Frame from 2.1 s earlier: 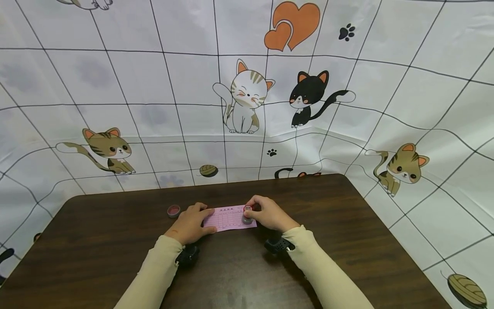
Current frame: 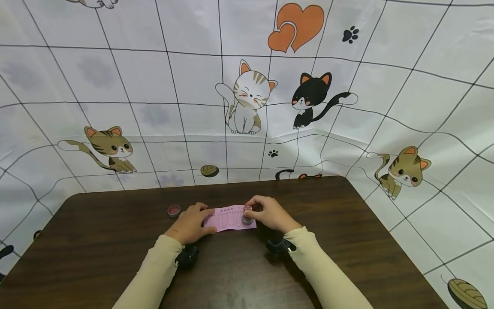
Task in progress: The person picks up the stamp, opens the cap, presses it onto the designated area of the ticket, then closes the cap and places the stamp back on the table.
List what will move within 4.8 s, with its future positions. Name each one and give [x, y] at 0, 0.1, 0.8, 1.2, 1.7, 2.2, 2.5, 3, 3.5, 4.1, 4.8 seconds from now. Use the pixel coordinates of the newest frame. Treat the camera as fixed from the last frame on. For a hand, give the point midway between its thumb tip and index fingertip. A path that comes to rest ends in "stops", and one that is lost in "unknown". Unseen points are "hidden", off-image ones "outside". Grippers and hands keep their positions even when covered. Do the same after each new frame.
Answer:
red and grey stamp: [247, 215] [247, 215] [248, 213] [250, 204] [252, 190] [252, 191] [253, 191] [251, 193] [249, 191] stops
right hand: [242, 212] [242, 212] [244, 211] [247, 201] [252, 190] [254, 190] [254, 189] [253, 192] stops

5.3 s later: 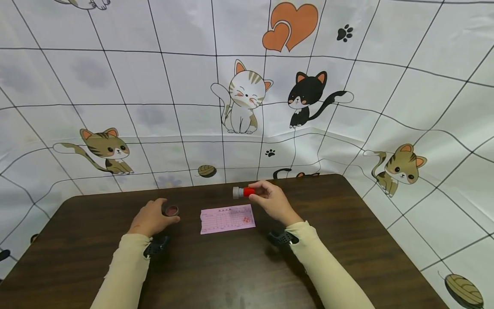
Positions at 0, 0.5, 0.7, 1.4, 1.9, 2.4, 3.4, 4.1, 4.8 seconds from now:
red and grey stamp: [244, 192] [243, 194] [244, 193] [241, 193] [239, 193] [239, 193] [236, 193] stops
round grey stamp cap: [171, 211] [175, 212] [177, 208] [204, 194] [212, 192] [218, 197] [219, 196] stops
left hand: [170, 209] [174, 213] [177, 210] [204, 194] [212, 191] [218, 195] [219, 197] stops
right hand: [246, 192] [245, 195] [246, 194] [243, 193] [242, 193] [241, 192] [238, 194] stops

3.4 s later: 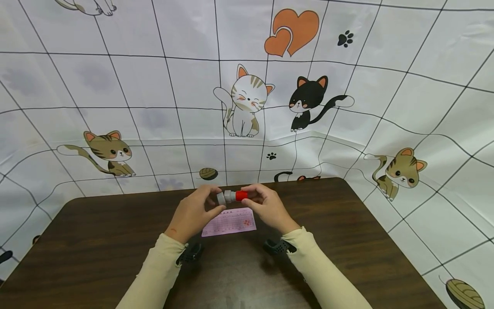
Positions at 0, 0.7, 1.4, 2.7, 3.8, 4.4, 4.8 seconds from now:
round grey stamp cap: [221, 198] [223, 198] [224, 199] [225, 196] [225, 196] [227, 197] [234, 192]

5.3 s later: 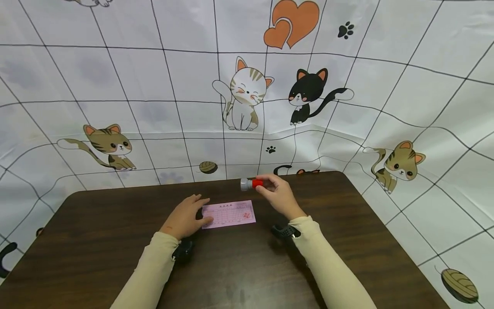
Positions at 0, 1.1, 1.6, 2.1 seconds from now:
red and grey stamp: [254, 184] [267, 185] stops
round grey stamp cap: [244, 185] [263, 191] [264, 193] [263, 195]
right hand: [253, 183] [265, 181] stops

